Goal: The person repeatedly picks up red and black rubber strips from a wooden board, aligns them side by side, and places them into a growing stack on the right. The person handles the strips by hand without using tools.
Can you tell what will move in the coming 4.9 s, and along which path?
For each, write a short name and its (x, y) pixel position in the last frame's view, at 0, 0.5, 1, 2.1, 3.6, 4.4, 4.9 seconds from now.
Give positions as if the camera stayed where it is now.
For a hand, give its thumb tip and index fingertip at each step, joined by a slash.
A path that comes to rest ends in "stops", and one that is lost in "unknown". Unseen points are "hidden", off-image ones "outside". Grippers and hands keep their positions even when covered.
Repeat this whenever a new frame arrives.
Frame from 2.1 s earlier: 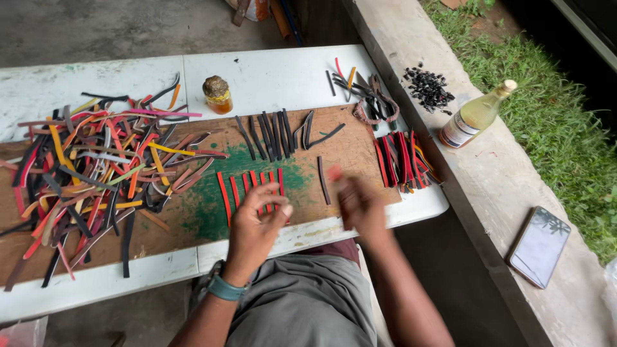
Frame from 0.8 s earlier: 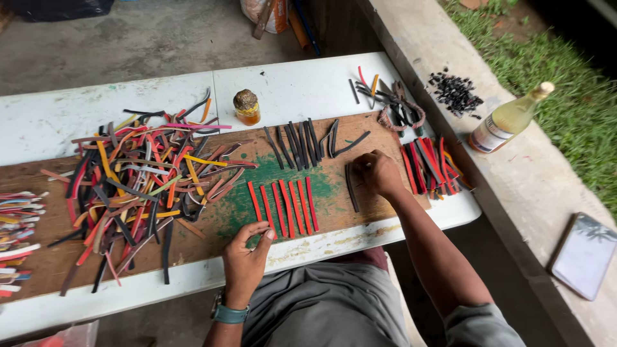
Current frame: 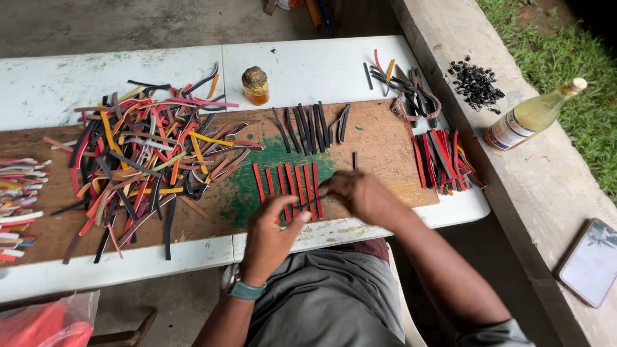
black rubber strip: (308, 202) (304, 214) (295, 207) (291, 202) (315, 204) (318, 202) (330, 195)
red rubber strip: (317, 189) (317, 189) (322, 199) (329, 198) (330, 203) (327, 205) (336, 198)
left hand: (303, 215)/(294, 204) (297, 234)/(295, 226) (286, 226)/(291, 214) (297, 227)/(296, 202) (316, 238)/(318, 192) (319, 240)/(327, 198) (325, 230)/(308, 187)
right hand: (333, 198)/(326, 189) (319, 192)/(315, 184) (328, 178)/(318, 179) (336, 182)/(332, 179) (332, 241)/(330, 210) (328, 243)/(328, 209) (331, 230)/(333, 207)

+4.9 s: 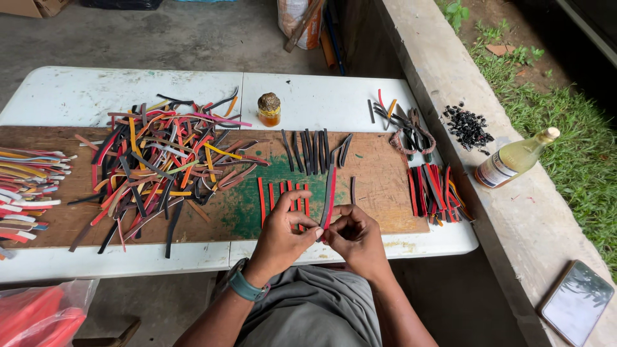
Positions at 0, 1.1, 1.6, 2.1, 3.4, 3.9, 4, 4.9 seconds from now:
black rubber strip: (328, 198) (316, 206) (312, 213) (314, 225) (317, 238) (320, 238) (319, 237) (318, 247)
red rubber strip: (333, 200) (325, 208) (318, 215) (321, 228) (322, 238) (325, 238) (324, 238) (323, 248)
left hand: (321, 229)/(308, 189) (317, 223)/(309, 200) (316, 224)/(309, 198) (314, 220)/(312, 214) (318, 224)/(317, 206) stops
right hand: (325, 232)/(329, 211) (328, 230)/(326, 225) (323, 231)/(324, 232) (329, 226)/(328, 225) (327, 232)/(327, 227) (331, 225)/(331, 228) (331, 226)/(331, 228) (333, 223)/(331, 220)

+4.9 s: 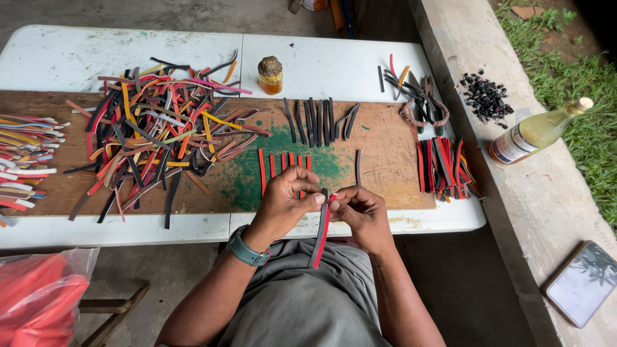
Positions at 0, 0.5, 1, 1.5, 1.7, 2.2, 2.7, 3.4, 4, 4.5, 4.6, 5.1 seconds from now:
black rubber strip: (320, 228) (324, 230) (324, 231) (369, 198) (453, 160) (434, 164) (434, 164) (434, 164) (434, 164) hidden hidden hidden
red rubber strip: (325, 229) (330, 231) (329, 231) (373, 199) (456, 160) (439, 163) (439, 163) (439, 163) (439, 163) hidden hidden hidden
black rubber strip: (290, 120) (290, 120) (290, 120) (290, 120) (290, 120) (290, 120) (285, 109) (263, 190) (279, 189) (303, 191) (304, 192) (307, 184)
red rubber strip: (308, 166) (308, 166) (308, 166) (308, 166) (308, 166) (308, 166) (308, 166) (306, 184) (324, 167) (317, 184) stops
left hand: (323, 199)/(317, 180) (323, 199)/(317, 182) (324, 202)/(316, 186) (318, 202)/(314, 181) (286, 182)/(280, 169) (265, 181)/(260, 173) (261, 187)/(261, 181) (285, 204)/(274, 195) (299, 204)/(301, 184) (309, 211)/(317, 174) (310, 211)/(316, 173) (310, 215)/(313, 168)
right hand: (336, 203)/(334, 199) (336, 202)/(334, 199) (334, 203)/(333, 204) (376, 183)/(365, 182) (458, 143)/(458, 143) (365, 150)/(367, 142) (298, 126)/(298, 125) (317, 165)/(307, 156) (338, 200)/(334, 186) (324, 217)/(321, 193) stops

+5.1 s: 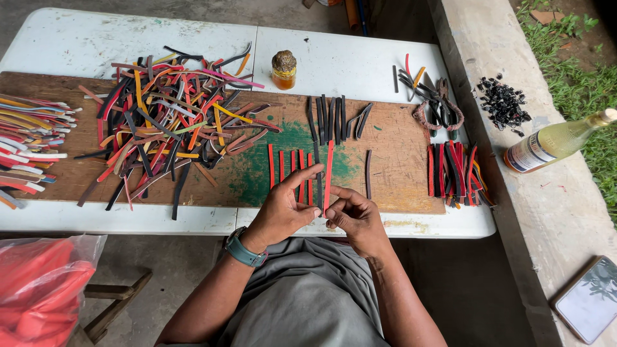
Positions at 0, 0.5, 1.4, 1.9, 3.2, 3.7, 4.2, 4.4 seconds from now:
black rubber strip: (318, 177) (317, 178) (330, 203) (327, 206) (325, 204) (326, 212) (324, 219) (326, 219)
red rubber strip: (328, 178) (326, 178) (334, 196) (333, 199) (332, 203) (331, 210) (328, 216) (329, 217)
left hand: (316, 210)/(322, 164) (316, 210)/(322, 166) (325, 210)/(316, 168) (327, 207)/(325, 172) (324, 198)/(316, 171) (323, 204)/(314, 177) (323, 195)/(314, 175) (322, 195)/(314, 177)
right hand: (329, 214)/(328, 190) (327, 215)/(329, 208) (337, 211)/(335, 210) (337, 208)/(337, 203) (336, 203)/(336, 204) stops

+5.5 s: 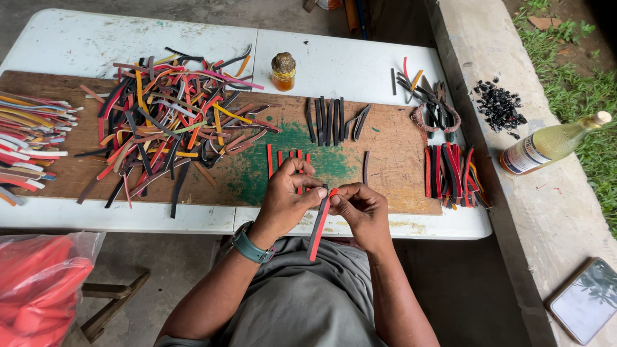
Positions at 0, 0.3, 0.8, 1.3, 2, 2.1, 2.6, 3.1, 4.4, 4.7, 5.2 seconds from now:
black rubber strip: (317, 222) (320, 224) (321, 228) (400, 181) hidden hidden hidden hidden hidden hidden hidden
red rubber strip: (323, 223) (324, 225) (326, 228) (404, 181) hidden hidden hidden hidden hidden hidden hidden
black rubber strip: (309, 120) (309, 120) (309, 120) (309, 120) (309, 120) (309, 120) (311, 114) (352, 148) (350, 187) (315, 194) (325, 206)
red rubber strip: (270, 164) (270, 164) (270, 164) (270, 164) (270, 164) (270, 164) (270, 164) (271, 154) (308, 181) (320, 178) (317, 170)
left hand: (325, 190)/(313, 170) (323, 190)/(315, 170) (325, 190)/(315, 179) (341, 195)/(340, 184) (265, 172)/(263, 169) (265, 173)/(264, 170) (268, 176)/(263, 173) (270, 167)/(267, 161) (307, 202)/(310, 182) (320, 200)/(320, 196) (318, 187)/(323, 184)
right hand: (335, 199)/(336, 196) (335, 197)/(335, 194) (330, 195)/(332, 194) (401, 162)/(401, 159) (362, 118)/(356, 115) (336, 107)/(328, 107) (318, 109)/(312, 107) (354, 172)/(354, 154) (337, 206)/(358, 169) (326, 222)/(326, 185) (326, 238)/(319, 200)

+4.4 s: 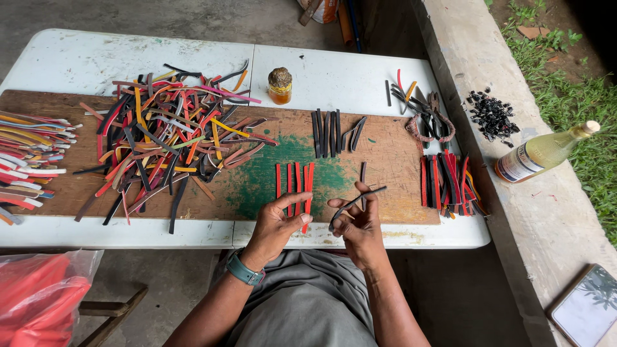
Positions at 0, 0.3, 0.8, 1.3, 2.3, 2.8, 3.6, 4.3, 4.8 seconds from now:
black rubber strip: (351, 202) (315, 210) (326, 223) (338, 207) (338, 202) (328, 198) (335, 194) (331, 216) (341, 213)
red rubber strip: (308, 198) (321, 194) (318, 187) (327, 204) (327, 198) (321, 193) (328, 194) (322, 202) (317, 202)
left hand: (308, 219)/(310, 198) (321, 216)/(321, 212) (319, 204)/(324, 200) (322, 229)/(331, 205) (324, 236)/(333, 200) (319, 228)/(329, 197) (320, 224)/(335, 202) (324, 213)/(318, 188) (318, 214)/(308, 193)
right hand: (338, 222)/(358, 185) (327, 238)/(326, 200) (329, 255)/(320, 217) (329, 242)/(334, 197) (328, 244)/(333, 194) (328, 230)/(346, 186) (326, 227)/(337, 195) (337, 218)/(339, 211) (334, 219)/(337, 211)

